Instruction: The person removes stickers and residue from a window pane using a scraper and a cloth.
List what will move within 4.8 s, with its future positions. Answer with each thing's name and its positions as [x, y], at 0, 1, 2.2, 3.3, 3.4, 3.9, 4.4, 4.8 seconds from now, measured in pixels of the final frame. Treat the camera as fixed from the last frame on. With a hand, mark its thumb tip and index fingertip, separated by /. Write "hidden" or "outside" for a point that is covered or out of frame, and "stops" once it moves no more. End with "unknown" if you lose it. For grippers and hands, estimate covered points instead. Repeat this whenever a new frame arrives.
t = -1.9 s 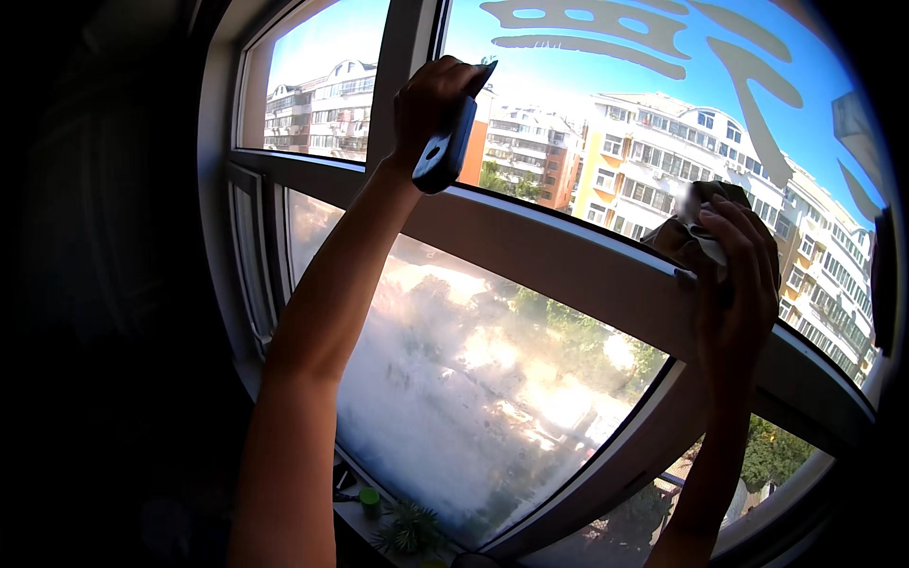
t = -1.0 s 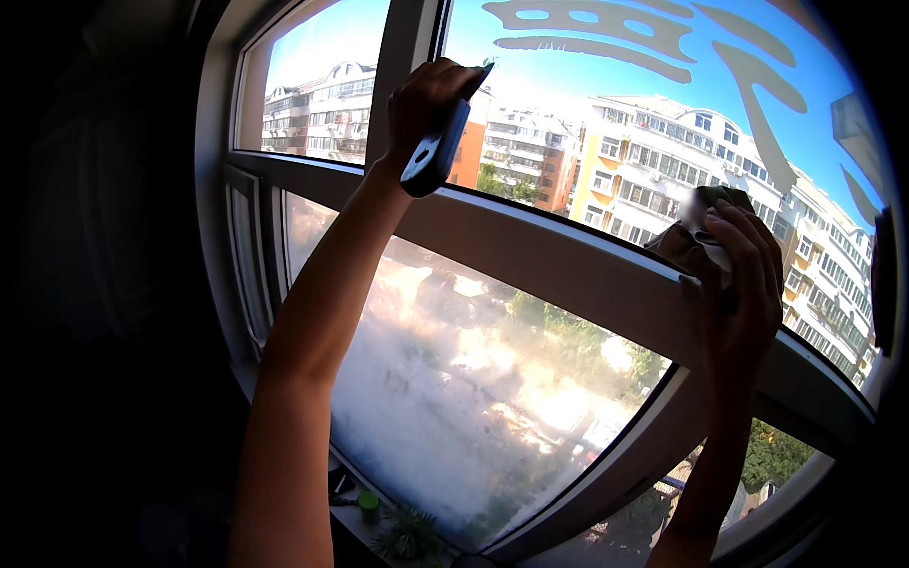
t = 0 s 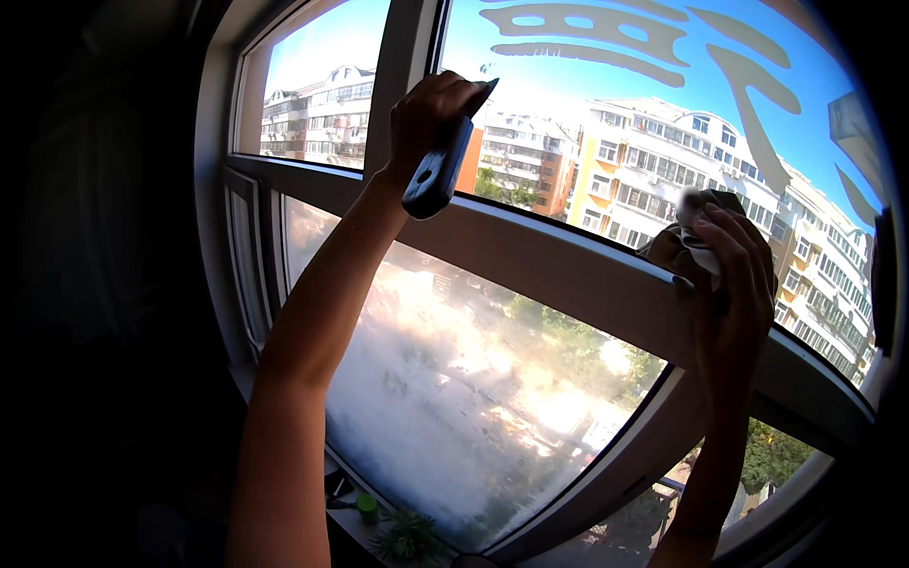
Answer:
black-handled scraper: [452, 142] [357, 212] [335, 257] [312, 381] [305, 383] [304, 375] [333, 339] [444, 163]
beige cleaning cloth: [696, 234] [576, 112] [522, 90] [510, 165] [528, 196] [466, 122] [478, 182] [602, 225]
left hand: [475, 95]/[477, 87] [406, 161]/[414, 178] [361, 215]/[372, 204] [362, 341]/[368, 330] [351, 342]/[358, 334] [351, 337]/[351, 326] [383, 298]/[384, 288] [463, 116]/[477, 93]
right hand: [707, 264]/[703, 225] [562, 103]/[554, 84] [500, 98]/[495, 63] [471, 161]/[483, 143] [493, 195]/[500, 172] [449, 133]/[436, 93] [460, 189]/[453, 170] [608, 234]/[606, 207]

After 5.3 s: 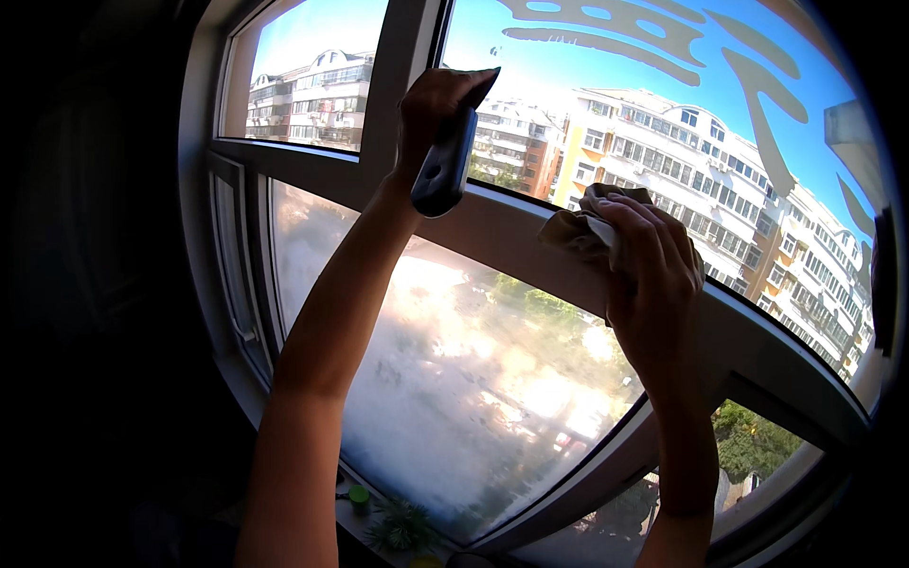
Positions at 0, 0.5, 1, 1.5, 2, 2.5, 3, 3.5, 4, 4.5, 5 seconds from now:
black-handled scraper: [456, 138] [449, 135] [453, 107] [455, 98] [458, 93] [459, 114] [446, 128] [443, 103] [439, 103] [442, 113] [444, 125]
beige cleaning cloth: [599, 227] [597, 232] [595, 231] [595, 232] [595, 232] [595, 233] [594, 236] [592, 238] [587, 241] [584, 247] [585, 249]
left hand: [480, 93]/[492, 70] [478, 92]/[494, 70] [480, 72]/[495, 50] [484, 65]/[495, 45] [490, 62]/[503, 39] [486, 70]/[500, 52] [480, 82]/[493, 66] [482, 66]/[485, 51] [474, 65]/[486, 45] [478, 70]/[479, 57] [479, 77]/[480, 67]
right hand: [611, 245]/[609, 208] [605, 251]/[602, 218] [603, 252]/[601, 217] [615, 254]/[601, 219] [611, 253]/[600, 219] [608, 255]/[594, 222] [603, 260]/[596, 223] [600, 264]/[591, 225] [593, 269]/[584, 232] stops

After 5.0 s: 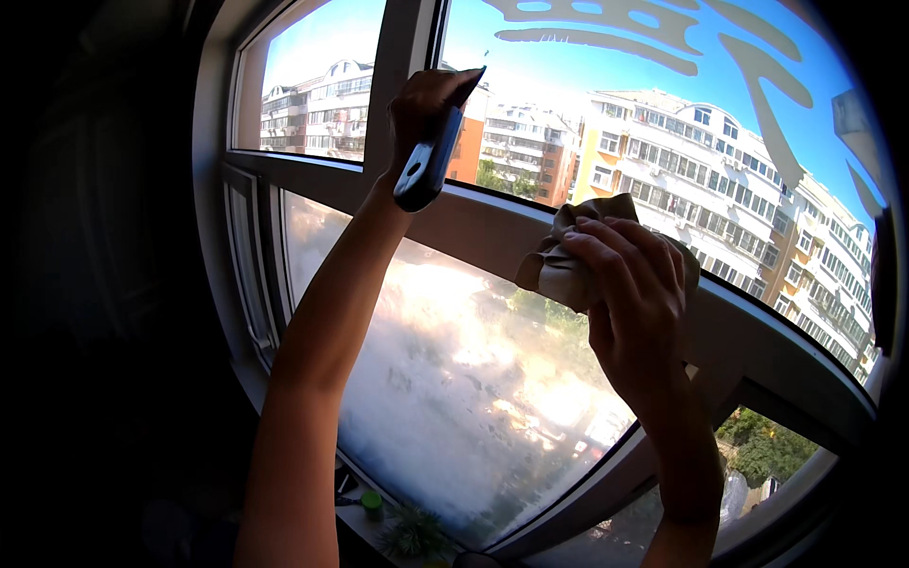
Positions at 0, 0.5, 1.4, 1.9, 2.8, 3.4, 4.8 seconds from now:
black-handled scraper: [443, 133] [449, 113] [447, 123] [445, 95] [369, 159] [363, 238] [388, 392]
beige cleaning cloth: [585, 253] [583, 252] [581, 254] [575, 261] [596, 189] [494, 123] [483, 170]
left hand: [476, 83]/[476, 73] [485, 79]/[487, 63] [482, 79]/[484, 68] [477, 57]/[478, 46] [434, 115]/[437, 113] [387, 180]/[411, 175] [424, 362]/[419, 356]
right hand: [592, 276]/[578, 241] [589, 277]/[576, 241] [585, 282]/[573, 244] [572, 282]/[559, 250] [596, 192]/[589, 164] [483, 116]/[474, 100] [455, 185]/[458, 159]

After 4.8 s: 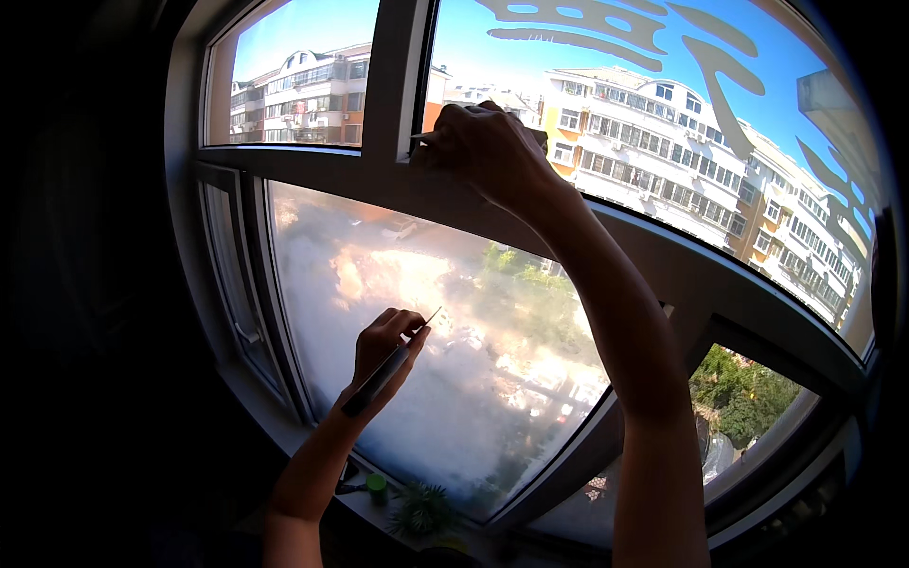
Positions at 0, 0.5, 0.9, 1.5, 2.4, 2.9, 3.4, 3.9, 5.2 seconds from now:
black-handled scraper: [393, 362] [371, 364] [338, 315] [499, 318] [654, 303] [763, 279] [750, 258] [752, 252] [765, 245]
beige cleaning cloth: [472, 145] [473, 168] [445, 276] [607, 239] [649, 208] [688, 223] [666, 261] [666, 254] [671, 227]
left hand: [425, 329]/[420, 323] [416, 340]/[404, 338] [409, 319]/[399, 316] [552, 287]/[557, 276] [616, 239]/[625, 220] [695, 247]/[716, 221] [724, 218]/[740, 192] [733, 205]/[746, 184] [737, 198]/[754, 177]
right hand: [446, 159]/[448, 136] [446, 180]/[445, 150] [443, 293]/[429, 262] [612, 248]/[623, 211] [674, 350]/[661, 273] [752, 276]/[757, 236] [770, 250]/[775, 199] [754, 211]/[757, 182] [763, 198]/[762, 177]

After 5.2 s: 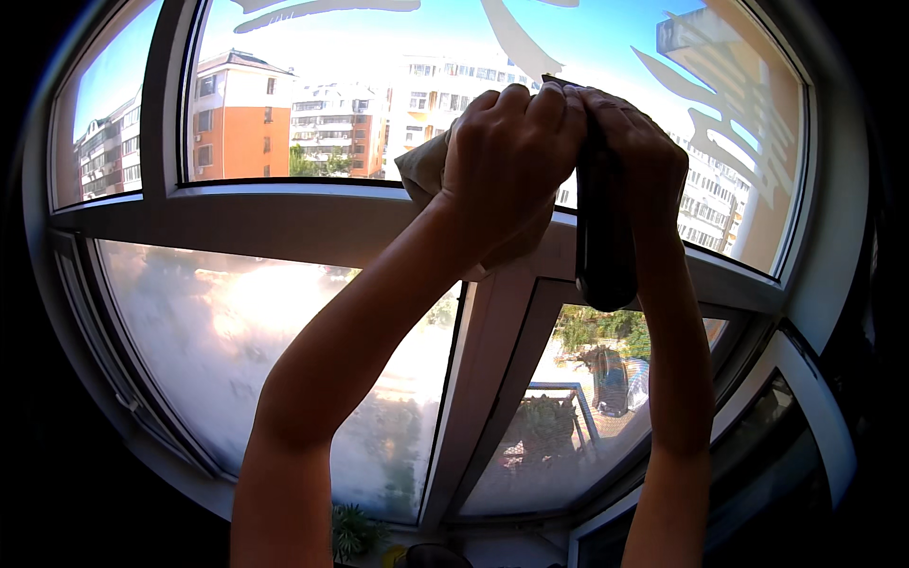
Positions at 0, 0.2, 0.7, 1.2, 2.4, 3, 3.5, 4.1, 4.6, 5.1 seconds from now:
black-handled scraper: [599, 185] [576, 207] [574, 195] [592, 180] [555, 169] [559, 163] [559, 181] [570, 164] [568, 192] [566, 194]
beige cleaning cloth: [462, 192] [453, 201] [455, 190] [461, 183] [453, 183] [456, 184] [447, 180] [455, 184] [449, 180] [445, 180]
left hand: [549, 138]/[568, 107] [545, 149]/[562, 115] [552, 150]/[565, 111] [542, 133]/[559, 102] [540, 127]/[561, 96] [539, 130]/[566, 99] [541, 140]/[567, 106] [549, 123]/[573, 88] [544, 144]/[566, 112] [541, 144]/[565, 112]
right hand: [589, 130]/[583, 106] [582, 137]/[577, 110] [584, 140]/[581, 114] [582, 126]/[581, 101] [572, 115]/[575, 96] [570, 115]/[573, 104] [572, 127]/[574, 104] [574, 111]/[580, 89] [577, 132]/[578, 106] [575, 134]/[575, 108]

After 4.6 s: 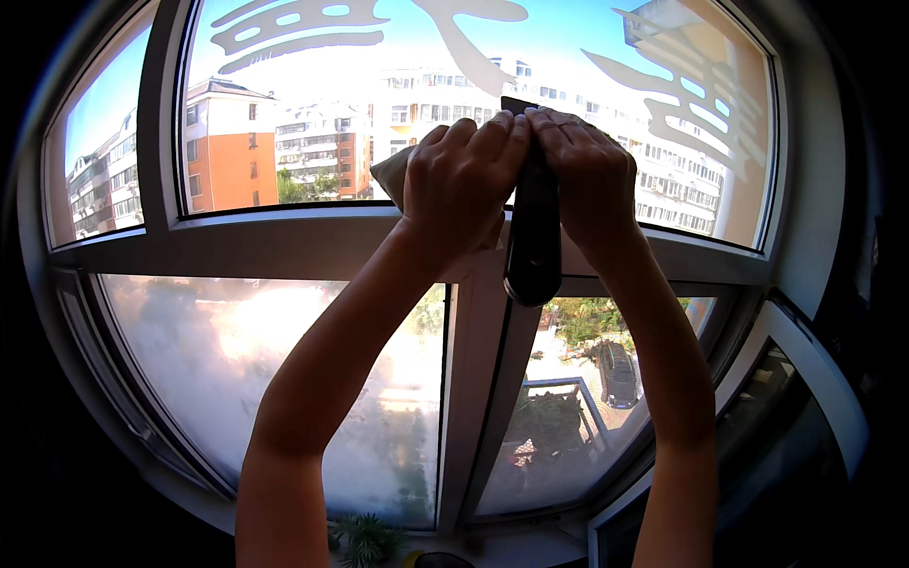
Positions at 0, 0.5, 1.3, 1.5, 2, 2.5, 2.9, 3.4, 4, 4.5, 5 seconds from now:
black-handled scraper: [535, 192] [534, 194] [538, 169] [551, 169] [531, 185] [524, 181] [537, 181] [533, 188] [539, 193] [539, 171] [544, 161]
left hand: [508, 149]/[525, 118] [506, 150]/[523, 118] [504, 133]/[528, 99] [507, 134]/[530, 106] [506, 138]/[521, 110] [511, 138]/[522, 111] [513, 135]/[525, 112] [510, 141]/[522, 116] [515, 139]/[528, 112] [517, 131]/[529, 107] [512, 125]/[523, 98]
right hand: [539, 134]/[537, 110] [537, 136]/[534, 112] [536, 119]/[537, 98] [538, 123]/[540, 99] [536, 125]/[537, 110] [537, 127]/[539, 113] [537, 122]/[540, 102] [533, 125]/[542, 110] [541, 119]/[545, 115] [542, 122]/[545, 115] [538, 115]/[539, 94]

